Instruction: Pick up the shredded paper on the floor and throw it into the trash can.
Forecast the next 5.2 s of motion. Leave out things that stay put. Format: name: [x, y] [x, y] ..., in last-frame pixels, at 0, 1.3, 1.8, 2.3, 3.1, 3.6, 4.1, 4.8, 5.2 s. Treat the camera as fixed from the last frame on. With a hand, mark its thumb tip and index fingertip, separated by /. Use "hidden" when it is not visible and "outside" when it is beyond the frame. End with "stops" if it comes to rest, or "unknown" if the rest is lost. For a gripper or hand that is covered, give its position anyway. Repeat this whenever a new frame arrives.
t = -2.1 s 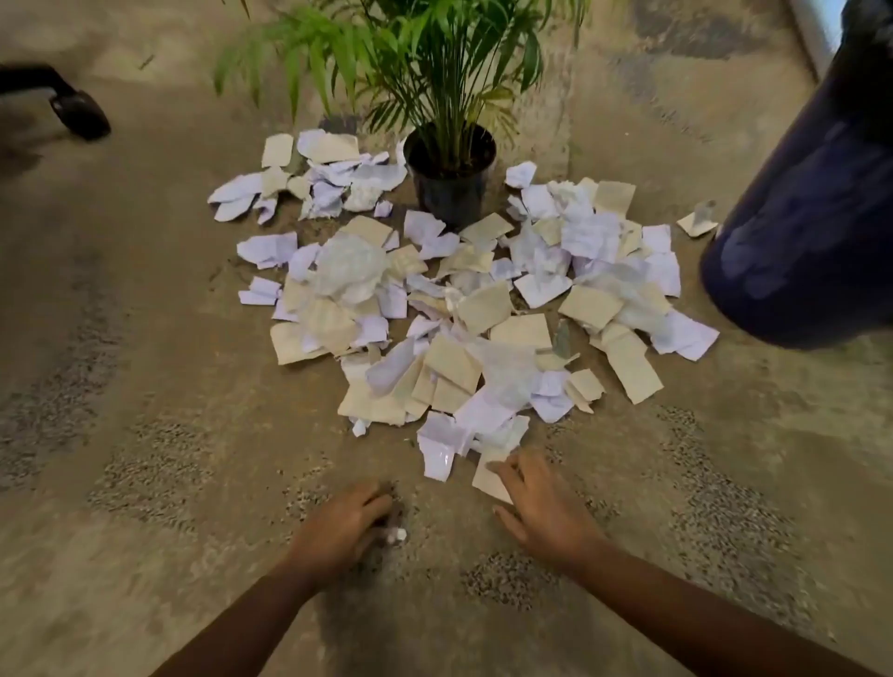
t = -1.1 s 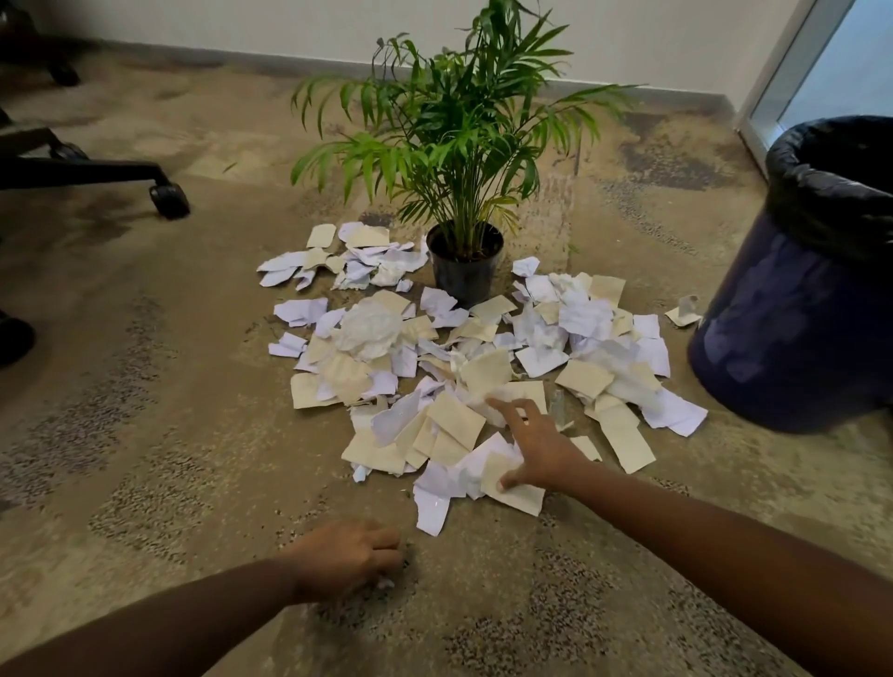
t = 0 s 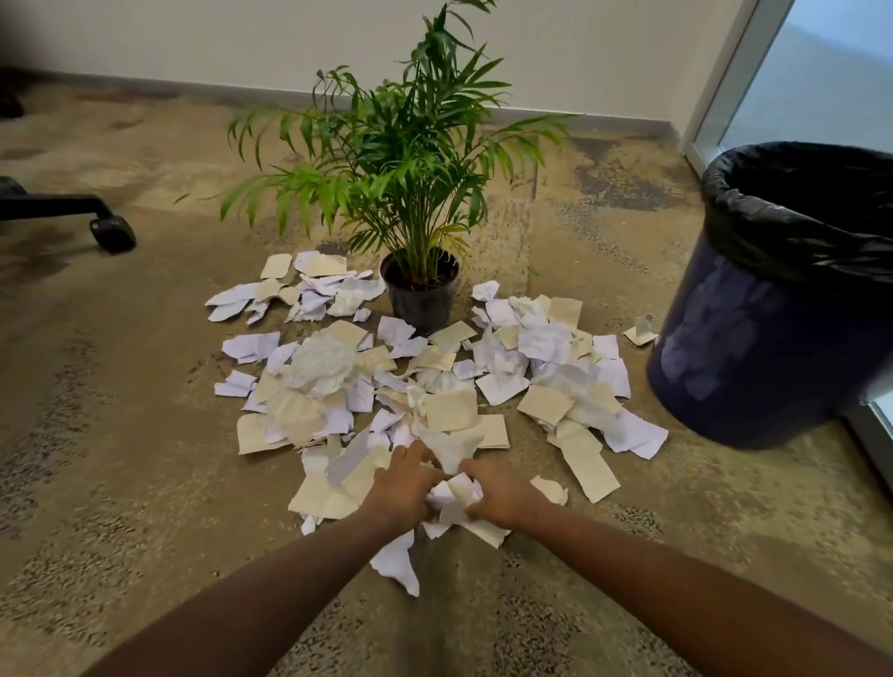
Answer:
bunch of white and beige paper scraps: [455, 497] outside hidden hidden hidden hidden hidden hidden hidden
bunch of long beige paper and tissue: [572, 422] [572, 422] [572, 422] [564, 408] [549, 430] [564, 396] [692, 219] outside hidden
left hand: [436, 508]/[446, 474] outside/[868, 134] [800, 210]/[805, 154] [532, 398]/[536, 333] [481, 437]/[483, 391] [482, 426]/[476, 399] [626, 233]/[593, 208] outside/[839, 152] [856, 163]/[868, 144]
right hand: [463, 508]/[461, 482] outside [847, 189]/[833, 162] [573, 411]/[593, 356] [539, 412]/[555, 380] [569, 369]/[582, 336] [745, 166]/[773, 152] outside outside

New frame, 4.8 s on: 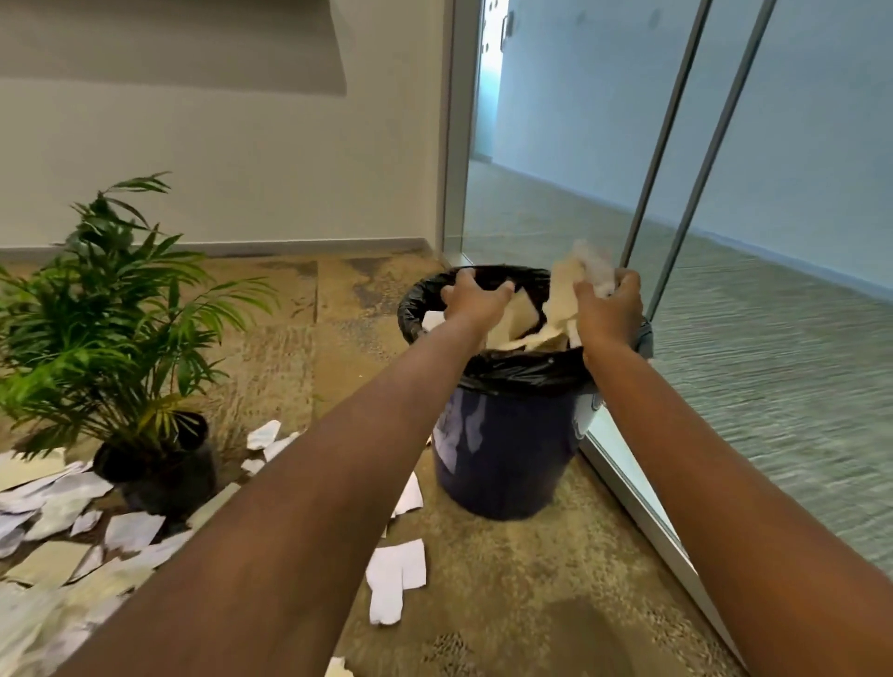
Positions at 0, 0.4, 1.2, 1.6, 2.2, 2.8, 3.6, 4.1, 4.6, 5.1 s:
notched white paper scrap: [395, 575] [395, 575] [373, 584] [373, 588] [389, 474] [525, 276] hidden hidden hidden hidden
left hand: [508, 283]/[476, 276] [464, 295]/[472, 278] [263, 605]/[269, 590] [261, 604]/[277, 589] [386, 456]/[391, 444] [501, 261]/[506, 225] outside/[264, 634] outside outside/[90, 643] outside
right hand: [582, 275]/[605, 270] [511, 305]/[513, 278] [345, 601]/[366, 532] [367, 598]/[382, 542] [394, 452]/[378, 454] [530, 290]/[534, 271] outside/[307, 601] outside/[207, 670] outside/[118, 600] outside/[104, 637]

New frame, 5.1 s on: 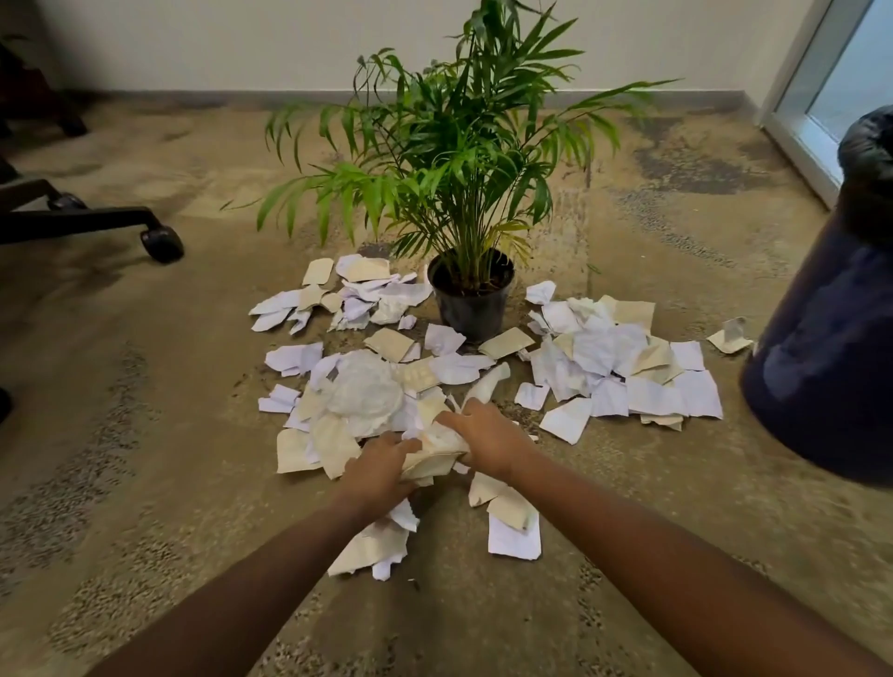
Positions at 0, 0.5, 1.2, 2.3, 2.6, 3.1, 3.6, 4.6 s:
crumpled bunch of cream and white scraps: [434, 447] [529, 379] outside hidden hidden hidden hidden hidden
handful of beige and white paper scraps: hidden hidden hidden hidden hidden [523, 496] [491, 500] [524, 443]
left hand: [416, 479]/[421, 436] [504, 397]/[514, 388] outside outside [843, 251]/[863, 184] [501, 477]/[532, 403] [435, 494]/[345, 467] [503, 466]/[497, 379]
right hand: [455, 454]/[433, 412] [586, 379]/[563, 349] outside outside outside [590, 483]/[566, 417] [490, 583]/[448, 533] [548, 493]/[515, 384]

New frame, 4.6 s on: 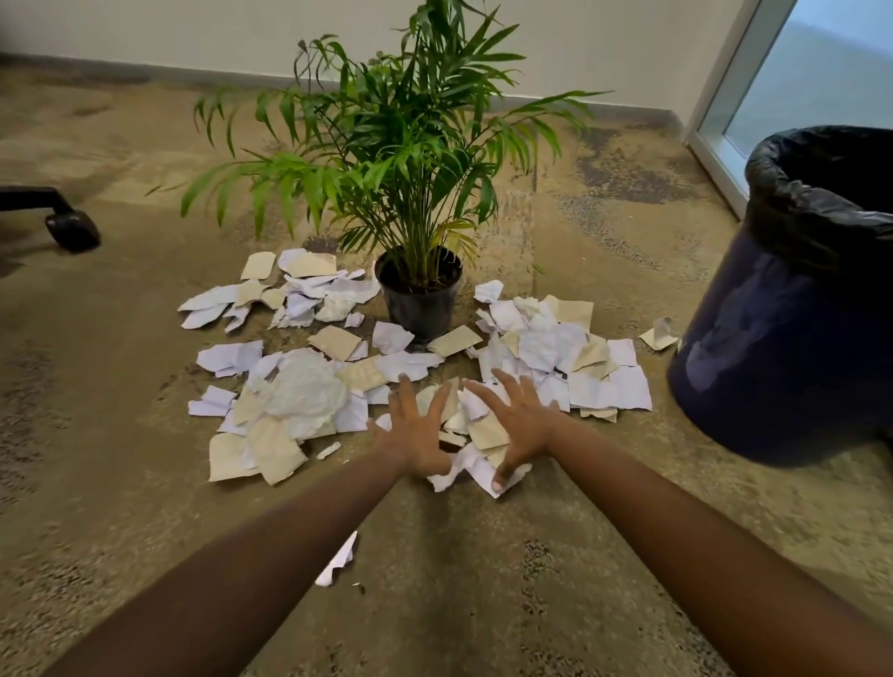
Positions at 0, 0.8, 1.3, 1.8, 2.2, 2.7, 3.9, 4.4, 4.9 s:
handful of beige and white paper scraps: [472, 440] [471, 440] [530, 437] [802, 194] outside outside hidden hidden hidden
left hand: [451, 463]/[446, 377] [458, 467]/[450, 422] [509, 432]/[492, 396] [785, 184]/[737, 177] outside outside [560, 371]/[559, 323] [553, 377]/[523, 321] [560, 384]/[536, 338]
right hand: [494, 487]/[463, 381] [501, 491]/[468, 425] [541, 471]/[542, 400] [772, 228]/[823, 151] outside outside [633, 322]/[621, 298] [604, 342]/[634, 327] [584, 324]/[618, 325]

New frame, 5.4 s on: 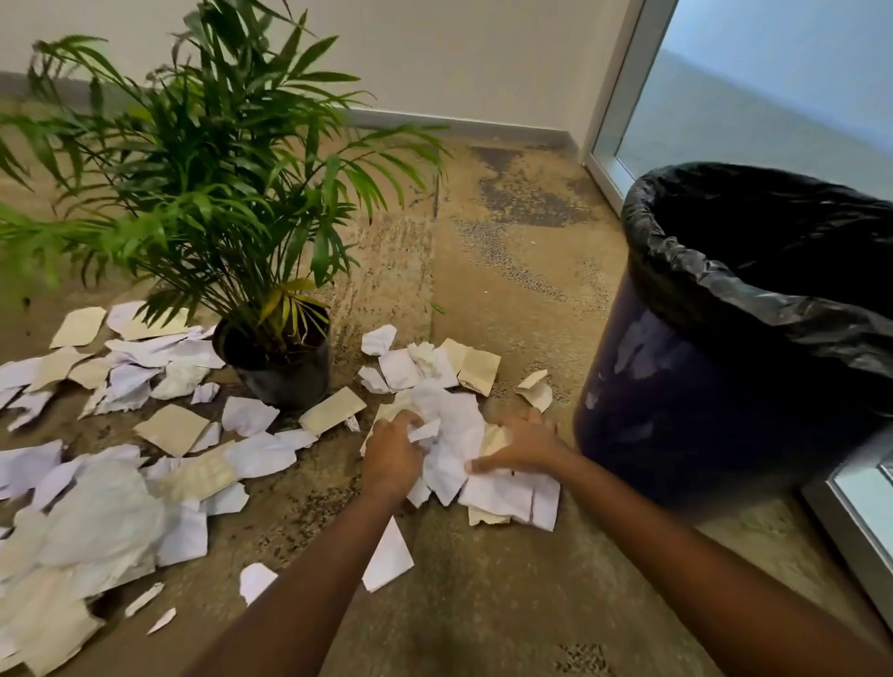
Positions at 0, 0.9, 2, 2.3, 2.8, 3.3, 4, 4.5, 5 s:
bunch of mostly white paper scraps: [449, 440] [461, 336] [784, 152] [819, 315] hidden hidden hidden hidden hidden
small bunch of white paper scraps: hidden [492, 543] [492, 543] [492, 543] [492, 543] [480, 544] [444, 464] [445, 440] [502, 398]
left hand: [422, 440]/[417, 420] [412, 367]/[406, 354] [801, 153]/[753, 129] [849, 267]/[803, 158] [585, 372]/[587, 299] [401, 564]/[367, 499] [406, 464]/[405, 435] [419, 456]/[404, 418] [410, 441]/[388, 399]
right hand: [466, 464]/[495, 414] [501, 385]/[505, 376] [834, 265]/[836, 242] outside [595, 329]/[571, 308] [469, 574]/[542, 493] [459, 475]/[473, 445] [455, 451]/[476, 432] [506, 400]/[531, 365]

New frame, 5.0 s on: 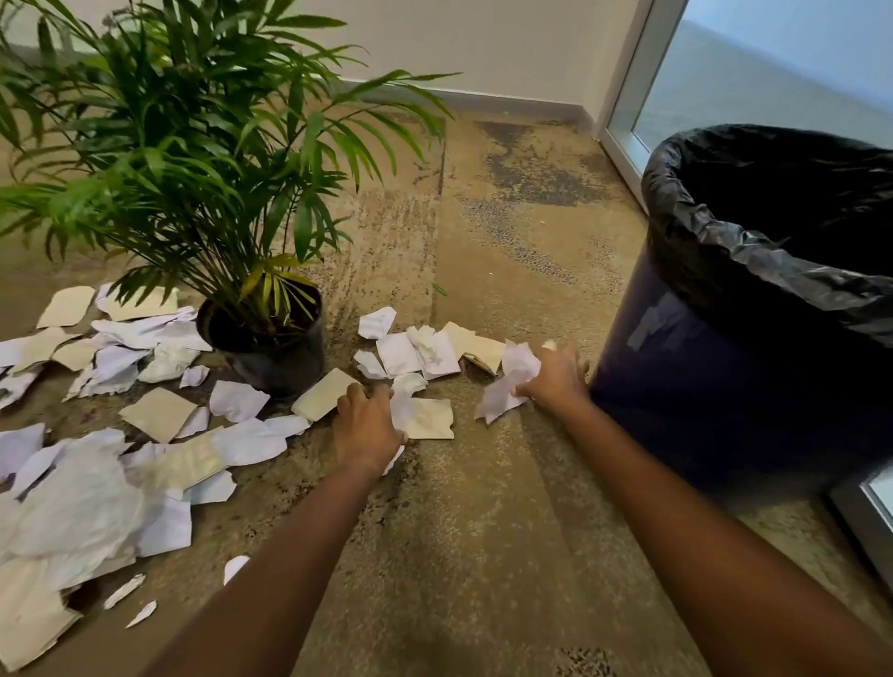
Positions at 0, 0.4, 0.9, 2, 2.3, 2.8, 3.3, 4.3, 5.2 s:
small bunch of white paper scraps: [505, 384] [495, 402] [459, 470] outside outside hidden hidden hidden hidden
small white paper scrap: hidden hidden hidden [597, 634] [597, 634] [597, 634] [546, 571] [507, 397] hidden
left hand: [407, 429]/[385, 384] [417, 434]/[402, 386] [454, 453]/[444, 443] outside [751, 336]/[732, 202] [520, 441]/[479, 363] [432, 496]/[402, 420] [394, 398]/[355, 364] [420, 377]/[394, 348]
right hand: [509, 387]/[537, 350] [511, 390]/[515, 386] [458, 417]/[460, 408] [868, 66]/outside [807, 274]/[875, 213] [674, 287]/[647, 247] [542, 584]/[517, 517] [498, 338]/[523, 324] [421, 376]/[429, 334]

